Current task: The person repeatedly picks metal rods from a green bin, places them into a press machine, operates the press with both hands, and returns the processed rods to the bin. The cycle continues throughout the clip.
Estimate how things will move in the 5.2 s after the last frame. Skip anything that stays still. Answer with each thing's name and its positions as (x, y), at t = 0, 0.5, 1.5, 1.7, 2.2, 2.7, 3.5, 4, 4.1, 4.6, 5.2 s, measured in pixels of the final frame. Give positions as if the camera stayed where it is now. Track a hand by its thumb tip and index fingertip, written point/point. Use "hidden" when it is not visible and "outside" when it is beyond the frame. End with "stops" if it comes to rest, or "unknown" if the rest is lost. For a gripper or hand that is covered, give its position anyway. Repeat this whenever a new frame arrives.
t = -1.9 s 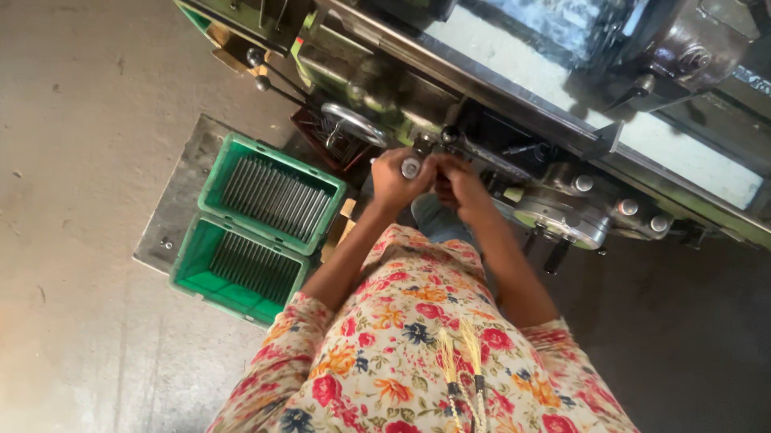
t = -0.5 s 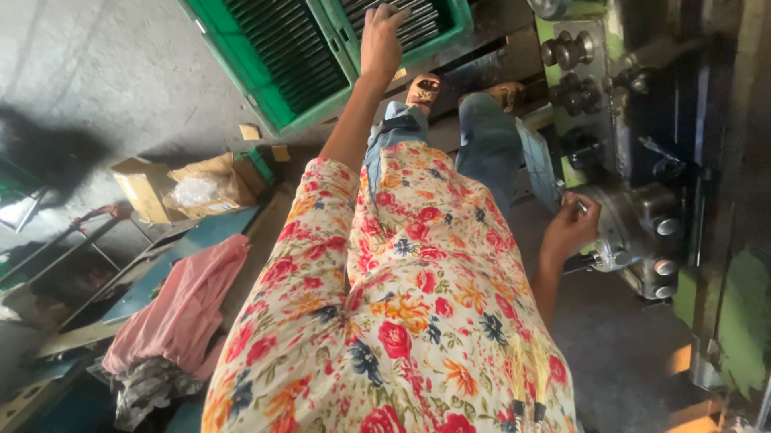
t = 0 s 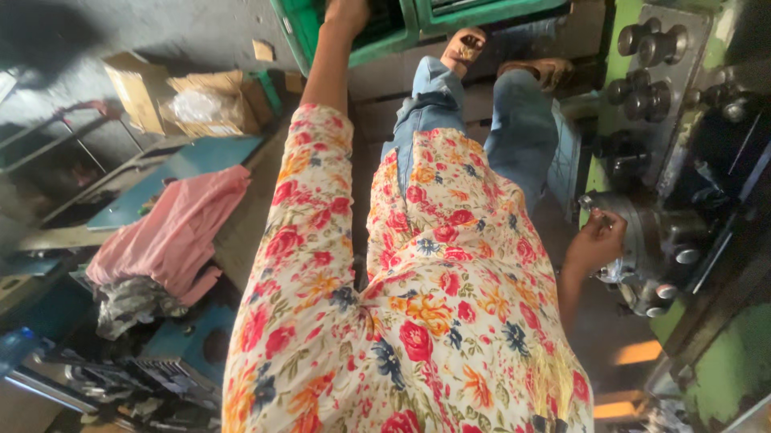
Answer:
steel rod (second): hidden outside (602, 142) (597, 143) (584, 146) (540, 151) (627, 205) (590, 199) (571, 193) (573, 156) (649, 162)
round metal clamp collar (first): (606, 221) (582, 177) (634, 141) (621, 178) (665, 112) (607, 137) (675, 200) (644, 202) (633, 195) (637, 142) (715, 151)
small dark tightening key: hidden (596, 190) (641, 175) (634, 175) (619, 174) (604, 174) (663, 262) (637, 264) (618, 251) (770, 330) outside
right hand: (598, 211)/(602, 212) (587, 183)/(594, 185) (646, 184)/(644, 175) (630, 165)/(588, 188) (658, 187)/(648, 177) (594, 180)/(615, 169) (689, 262)/(704, 290) (618, 265)/(635, 277) (599, 257)/(600, 274) outside (740, 332)/(734, 329)

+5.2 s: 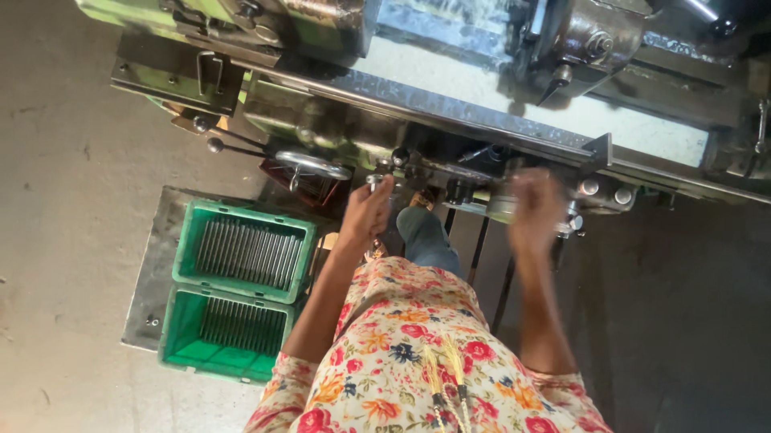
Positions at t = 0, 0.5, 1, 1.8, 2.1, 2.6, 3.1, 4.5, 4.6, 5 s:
steel rod (second): (372, 210) (414, 163) (462, 92) outside outside outside outside outside outside outside
round metal clamp collar (first): (376, 180) (420, 138) (469, 70) outside outside outside outside outside outside outside
small dark tightening key: (495, 149) (453, 150) (511, 83) hidden hidden hidden hidden hidden hidden hidden
steel tailstock lever with black knob: (704, 11) (704, 11) (704, 11) outside outside outside outside outside outside (647, 1)
left hand: (388, 178)/(380, 199) (437, 138)/(422, 164) (496, 66)/(501, 83) outside outside outside outside outside outside outside
right hand: (520, 175)/(516, 178) (457, 157)/(459, 144) (516, 75)/(518, 91) (714, 13)/(725, 13) (701, 1)/outside (662, 44)/(677, 42) (691, 16)/(699, 15) (688, 24)/(701, 22) (673, 38)/(687, 38) (666, 44)/(677, 43)

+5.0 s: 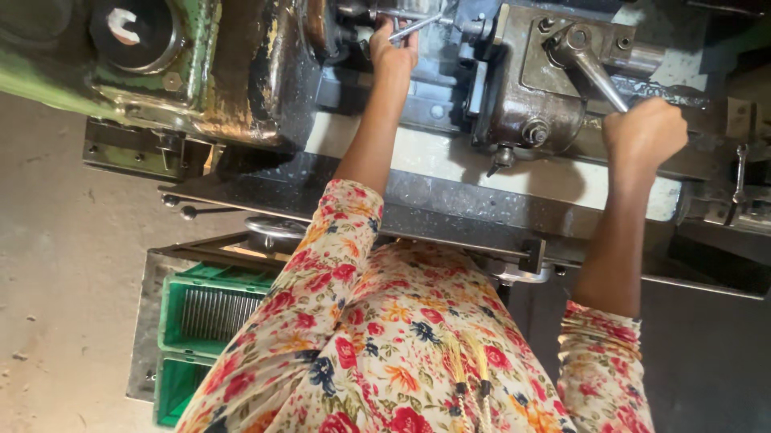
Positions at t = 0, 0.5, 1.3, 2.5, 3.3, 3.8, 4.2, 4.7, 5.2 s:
steel rod (third): (414, 26) (406, 57) (391, 117) (366, 301) (320, 319) (331, 337) (347, 336) (288, 336) (343, 337)
round metal clamp collar (second): hidden hidden (380, 63) (355, 262) (305, 298) (327, 305) (347, 310) (281, 298) (340, 314)
flat metal snap gauge: hidden hidden hidden (386, 335) (359, 374) (342, 375) (351, 376) (397, 391) (335, 400)
steel tailstock lever with black knob: (601, 79) (594, 78) (624, 80) hidden hidden hidden hidden hidden hidden
right hand: (627, 119)/(640, 119) (614, 122)/(624, 122) (531, 253)/(551, 263) (377, 339)/(382, 330) (374, 361)/(371, 356) (345, 362)/(346, 365) (348, 354)/(351, 358) (396, 384)/(401, 374) (330, 383)/(335, 382)

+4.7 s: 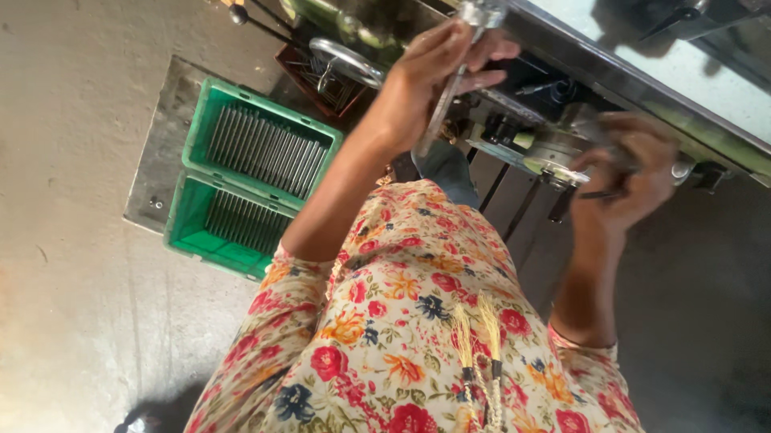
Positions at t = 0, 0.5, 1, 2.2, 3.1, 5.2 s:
steel rod (third): (448, 87) (507, 109) (378, 51) (357, 83) (405, 122) hidden
round metal clamp collar (second): (482, 12) (544, 56) (392, 35) (357, 78) (405, 118) (512, 136)
small dark tightening key: hidden hidden hidden (472, 124) (441, 118) (526, 134)
flat metal snap gauge: (602, 150) (498, 164) (748, 116) hidden hidden hidden
left hand: (473, 27)/(492, 57) (518, 73)/(527, 101) (386, 56)/(388, 60) (384, 60)/(383, 81) (428, 108)/(411, 119) (351, 139)/(353, 128)
right hand: (609, 139)/(620, 128) (496, 145)/(512, 137) (727, 133)/(753, 128) (470, 127)/(464, 118) (449, 104)/(443, 125) (509, 135)/(514, 133)

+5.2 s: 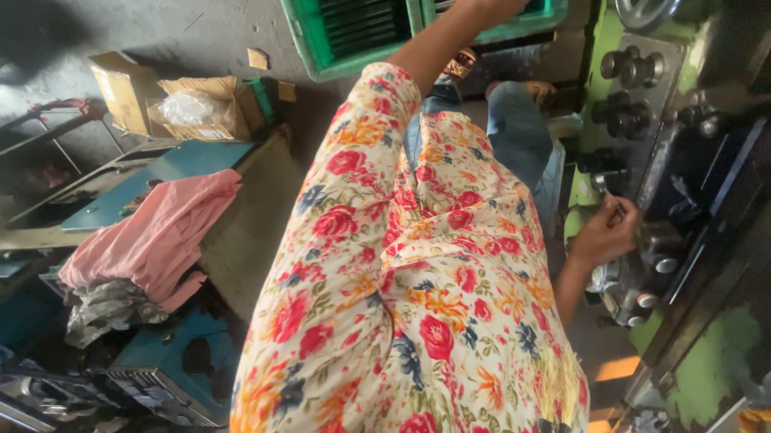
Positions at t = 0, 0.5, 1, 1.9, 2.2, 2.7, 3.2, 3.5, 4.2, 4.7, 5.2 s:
steel rod (fourth): hidden hidden hidden (536, 127) (584, 147) (610, 189) (568, 140) (527, 130) (540, 148) (627, 154) outside
round metal clamp collar (second): (610, 198) (593, 195) (578, 192) (596, 120) (616, 140) (622, 187) (585, 181) (580, 111) (594, 139) (703, 124) outside
small dark tightening key: (619, 210) hidden hidden (599, 153) (615, 173) (612, 224) (592, 183) (582, 161) (593, 176) (761, 246) outside
right hand: (610, 196)/(613, 198) (598, 223)/(601, 222) (587, 201)/(590, 203) (596, 148)/(605, 149) (611, 176)/(619, 173) (616, 229)/(612, 218) (576, 171)/(557, 183) (583, 173)/(594, 167) (583, 183)/(595, 182) (759, 243)/(755, 275) outside

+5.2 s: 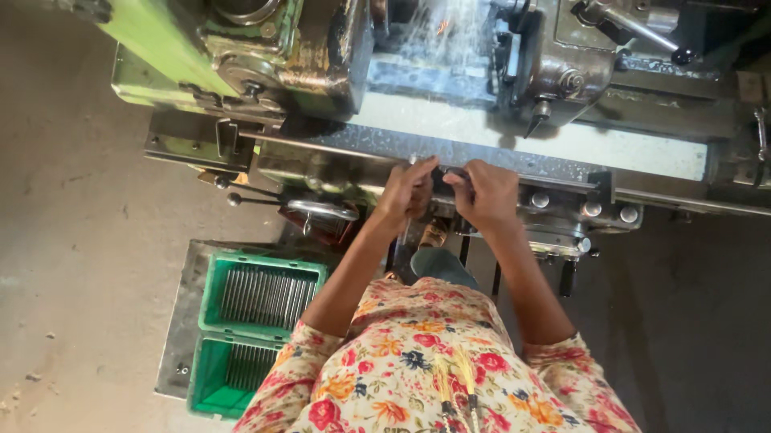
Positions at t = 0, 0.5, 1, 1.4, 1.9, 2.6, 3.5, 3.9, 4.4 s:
steel rod (second): outside outside outside outside outside (461, 26) (455, 23) (458, 20) (452, 17)
steel rod (fourth): (408, 198) (449, 147) (443, 99) (463, 43) (474, 9) (458, 30) (452, 29) (454, 25) (456, 5)
round metal clamp collar (first): hidden hidden hidden hidden outside (437, 10) (430, 7) (432, 9) hidden
round metal clamp collar (second): (417, 162) (457, 126) (441, 57) (443, 11) (440, 1) (423, 30) (418, 28) (421, 34) (423, 2)
small dark tightening key: (451, 173) (491, 161) hidden hidden hidden hidden hidden hidden hidden
steel tailstock lever with black knob: (641, 30) (641, 30) (644, 27) (634, 36) (625, 45) (621, 51) stops
left hand: (432, 156)/(417, 181) (475, 128)/(469, 148) (442, 60)/(456, 66) outside outside outside outside outside outside
right hand: (442, 171)/(466, 179) (492, 167)/(511, 172) (712, 6)/(708, 29) (658, 68)/(687, 51) (651, 56)/(674, 49) (663, 55)/(672, 51) stops

